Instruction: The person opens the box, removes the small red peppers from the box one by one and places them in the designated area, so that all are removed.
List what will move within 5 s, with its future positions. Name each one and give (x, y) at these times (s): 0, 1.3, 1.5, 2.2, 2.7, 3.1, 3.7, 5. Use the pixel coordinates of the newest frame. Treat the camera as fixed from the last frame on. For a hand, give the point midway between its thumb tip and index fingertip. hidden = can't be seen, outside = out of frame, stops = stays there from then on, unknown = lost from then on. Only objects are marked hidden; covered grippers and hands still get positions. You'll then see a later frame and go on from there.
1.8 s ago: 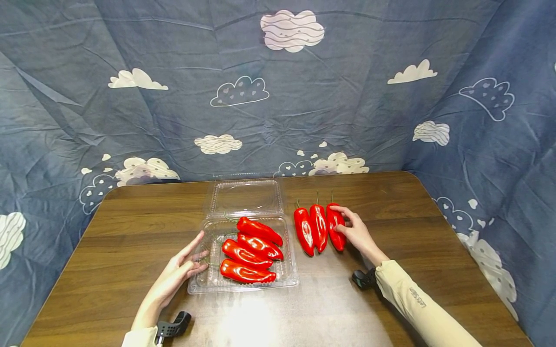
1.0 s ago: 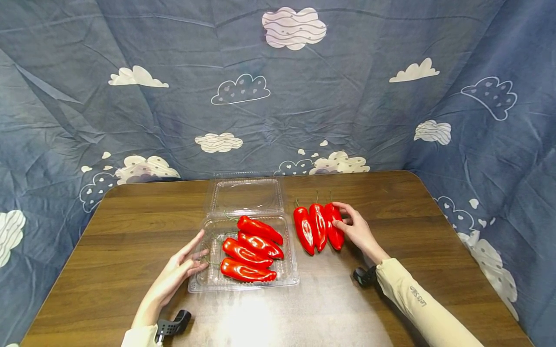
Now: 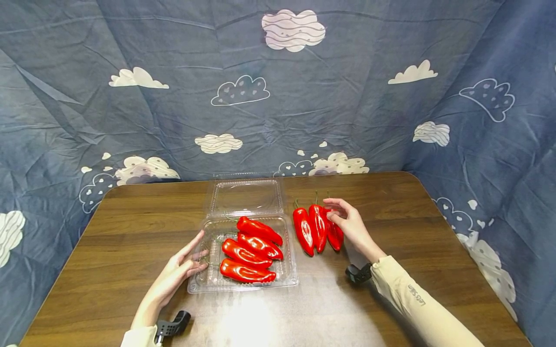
red pepper: (259, 230) (259, 230) (259, 230) (256, 231) (255, 233) (255, 237) (256, 239) (280, 224)
right hand: (333, 208) (283, 220) (277, 222) (266, 227) (265, 232) (265, 234) (263, 236) (286, 217)

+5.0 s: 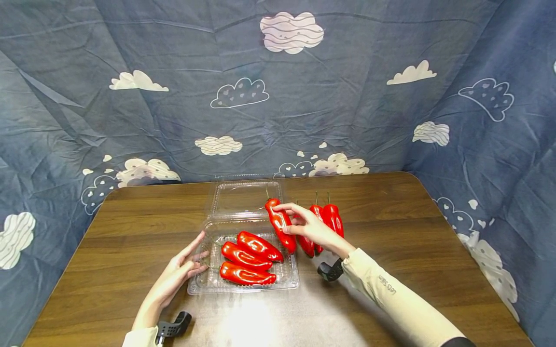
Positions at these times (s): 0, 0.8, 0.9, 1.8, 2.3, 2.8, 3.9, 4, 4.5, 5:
red pepper: (281, 225) (299, 220) (301, 221) (326, 218) (341, 218) (350, 221) (348, 228) stops
right hand: (286, 218) (305, 215) (307, 215) (333, 212) (347, 211) (355, 214) (354, 217) (356, 214) (355, 207) (334, 210)

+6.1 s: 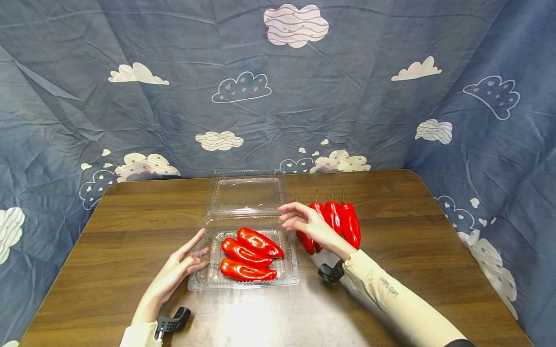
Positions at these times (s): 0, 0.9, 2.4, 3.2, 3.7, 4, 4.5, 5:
red pepper: (261, 243) (261, 243) (260, 243) (261, 238) (268, 234) (278, 228) (295, 226) (312, 223)
right hand: (293, 217) (270, 226) (265, 242) (268, 236) (275, 229) (282, 225) (299, 218) (317, 216)

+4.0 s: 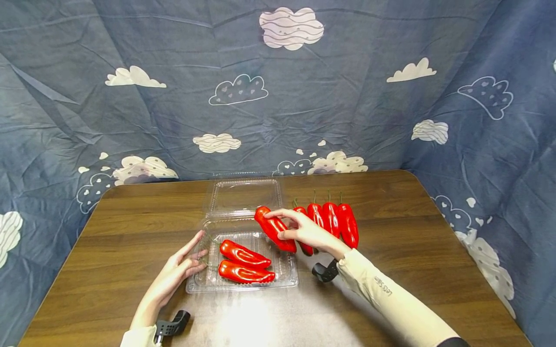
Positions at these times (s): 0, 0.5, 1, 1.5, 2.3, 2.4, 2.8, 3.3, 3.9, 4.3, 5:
red pepper: (275, 229) (294, 227) (311, 224) (329, 218) (352, 215) (355, 215) (363, 216) (367, 221) (362, 224) stops
right hand: (280, 226) (297, 219) (315, 217) (335, 211) (358, 207) (361, 207) (367, 207) (373, 212) (367, 214) (369, 214) (375, 209)

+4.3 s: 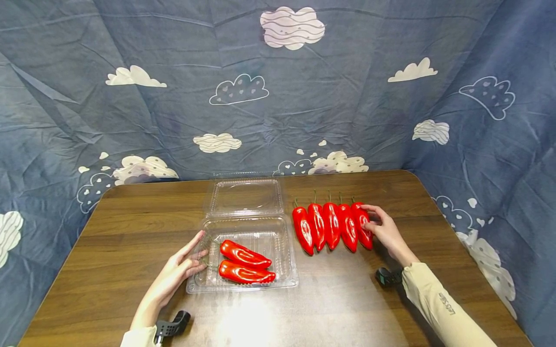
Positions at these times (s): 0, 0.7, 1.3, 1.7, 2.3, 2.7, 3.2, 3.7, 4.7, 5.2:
right hand: (369, 214) (376, 209) (360, 204) (345, 207) (327, 212) (314, 216) (299, 217) (288, 218) (261, 231) (255, 240)

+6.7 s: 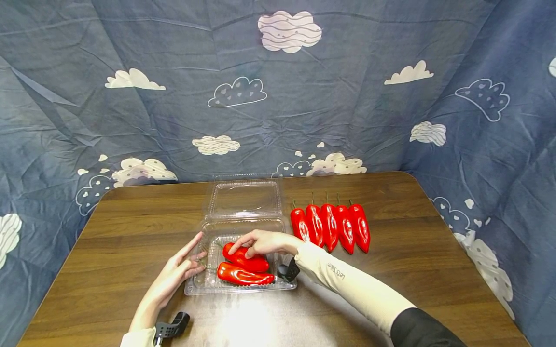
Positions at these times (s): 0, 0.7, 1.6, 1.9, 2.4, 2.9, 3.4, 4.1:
red pepper: (246, 258) (250, 251) (270, 237) (279, 232) (296, 229) (313, 226) (324, 224) (342, 222)
right hand: (247, 255) (251, 247) (271, 230) (280, 224) (297, 220) (313, 216) (327, 215) (345, 211)

